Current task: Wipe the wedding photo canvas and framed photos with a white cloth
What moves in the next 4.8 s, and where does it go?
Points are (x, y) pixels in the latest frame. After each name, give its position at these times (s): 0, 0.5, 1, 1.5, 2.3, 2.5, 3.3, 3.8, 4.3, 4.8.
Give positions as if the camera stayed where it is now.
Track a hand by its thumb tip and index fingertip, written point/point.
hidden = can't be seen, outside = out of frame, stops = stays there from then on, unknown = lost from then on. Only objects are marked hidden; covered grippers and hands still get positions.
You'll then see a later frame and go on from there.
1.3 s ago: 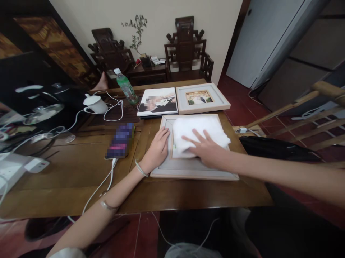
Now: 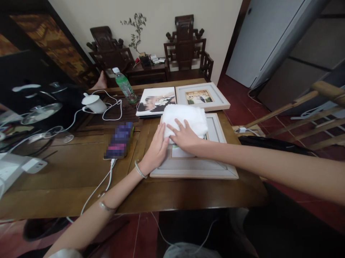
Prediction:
white cloth: (184, 122) (217, 150) (199, 150) (235, 123) (226, 135) (211, 112) (208, 140) (204, 123) (197, 142) (202, 134)
left hand: (168, 138)/(166, 123) (170, 141)/(170, 128) (164, 141)/(169, 128) stops
right hand: (175, 141)/(171, 139) (206, 176)/(195, 173) (187, 174)/(183, 173) (225, 137)/(218, 139) (219, 154)/(206, 150) (212, 126)/(199, 123) (212, 161)/(191, 155) (211, 140)/(192, 139) (206, 160)/(184, 157) (206, 153)/(186, 151)

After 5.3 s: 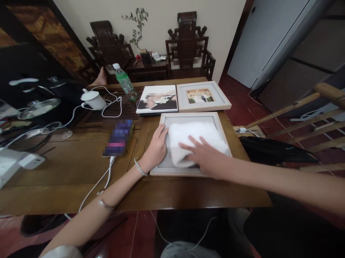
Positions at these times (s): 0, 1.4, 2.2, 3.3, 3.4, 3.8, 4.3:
white cloth: (197, 143) (195, 110) (217, 157) (204, 125) (205, 111) (209, 148) (203, 120)
right hand: (204, 161)/(182, 158) (188, 124)/(185, 125) (217, 178)/(197, 173) (210, 141)/(191, 140) (210, 129)/(193, 129) (212, 173)/(192, 166) (203, 140)/(188, 134)

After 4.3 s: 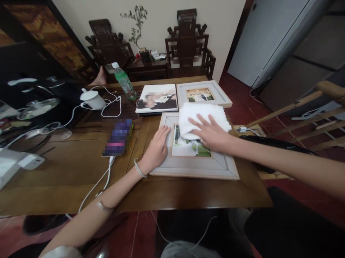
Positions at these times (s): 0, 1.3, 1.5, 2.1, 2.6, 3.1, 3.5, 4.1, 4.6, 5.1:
white cloth: (203, 120) (200, 127) (201, 159) (204, 114) (196, 169) (201, 122) (197, 165) (203, 121) (198, 146) (214, 129)
right hand: (203, 139)/(188, 133) (194, 148)/(185, 143) (192, 184)/(181, 178) (198, 134)/(189, 127) (188, 196)/(175, 186) (203, 140)/(190, 136) (192, 185)/(179, 181) (209, 141)/(193, 141) (208, 168)/(188, 165) (215, 150)/(200, 145)

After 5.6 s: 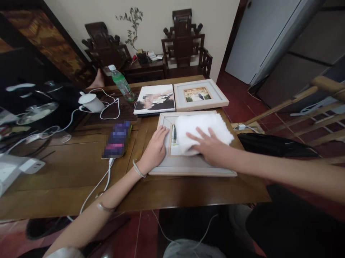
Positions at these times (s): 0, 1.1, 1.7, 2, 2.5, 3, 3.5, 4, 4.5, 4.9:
white cloth: (203, 133) (203, 112) (201, 166) (200, 116) (217, 155) (207, 112) (193, 155) (181, 111) (230, 116) (235, 142)
left hand: (161, 145)/(170, 130) (161, 145)/(169, 129) (161, 144)/(169, 129) (162, 145)/(170, 128) (161, 144)/(170, 128) (161, 143)/(169, 128) (163, 138)/(166, 127) (164, 140)/(165, 124) (161, 143)/(166, 126) (162, 144)/(168, 127)
right hand: (208, 151)/(188, 148) (206, 130)/(191, 128) (196, 195)/(183, 185) (205, 133)/(191, 133) (209, 182)/(195, 168) (208, 128)/(192, 124) (191, 183)/(177, 174) (172, 128)/(170, 126) (218, 132)/(213, 130) (222, 160)/(212, 156)

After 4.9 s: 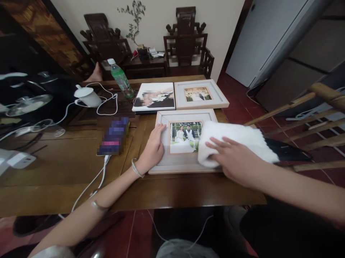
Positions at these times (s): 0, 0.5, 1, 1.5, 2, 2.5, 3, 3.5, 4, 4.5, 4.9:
white cloth: (234, 144) (230, 126) (223, 121) (243, 145) (215, 122) (215, 147) (204, 123) (209, 144) (182, 126) (195, 144) (209, 145)
left hand: (160, 142)/(167, 126) (160, 142)/(167, 126) (160, 143)/(167, 127) (160, 143)/(167, 127) (160, 143)/(168, 127) (160, 142)/(167, 127) (160, 142)/(169, 128) (161, 141)/(168, 127) (164, 132)/(164, 121) (165, 136)/(167, 123) (160, 140)/(167, 124)
right hand: (220, 161)/(210, 157) (216, 144)/(211, 141) (217, 138)/(206, 135) (222, 164)/(216, 160) (211, 135)/(197, 131) (211, 173)/(197, 161) (205, 140)/(187, 133) (207, 169)/(188, 160) (172, 143)/(169, 143) (192, 169)/(186, 167) (197, 169)/(195, 168)

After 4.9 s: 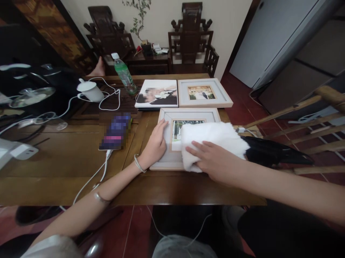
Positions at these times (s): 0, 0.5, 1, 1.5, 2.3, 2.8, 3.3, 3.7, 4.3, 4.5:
white cloth: (212, 144) (236, 145) (229, 110) (246, 152) (241, 153) (213, 155) (231, 123) (242, 148) (232, 133) (235, 149)
right hand: (199, 168)/(196, 167) (214, 168)/(211, 169) (220, 124)/(215, 126) (222, 176)/(213, 170) (224, 181)/(217, 178) (201, 183)/(195, 178) (228, 139)/(213, 136) (236, 173)/(218, 164) (227, 153)/(211, 146) (234, 172)/(216, 167)

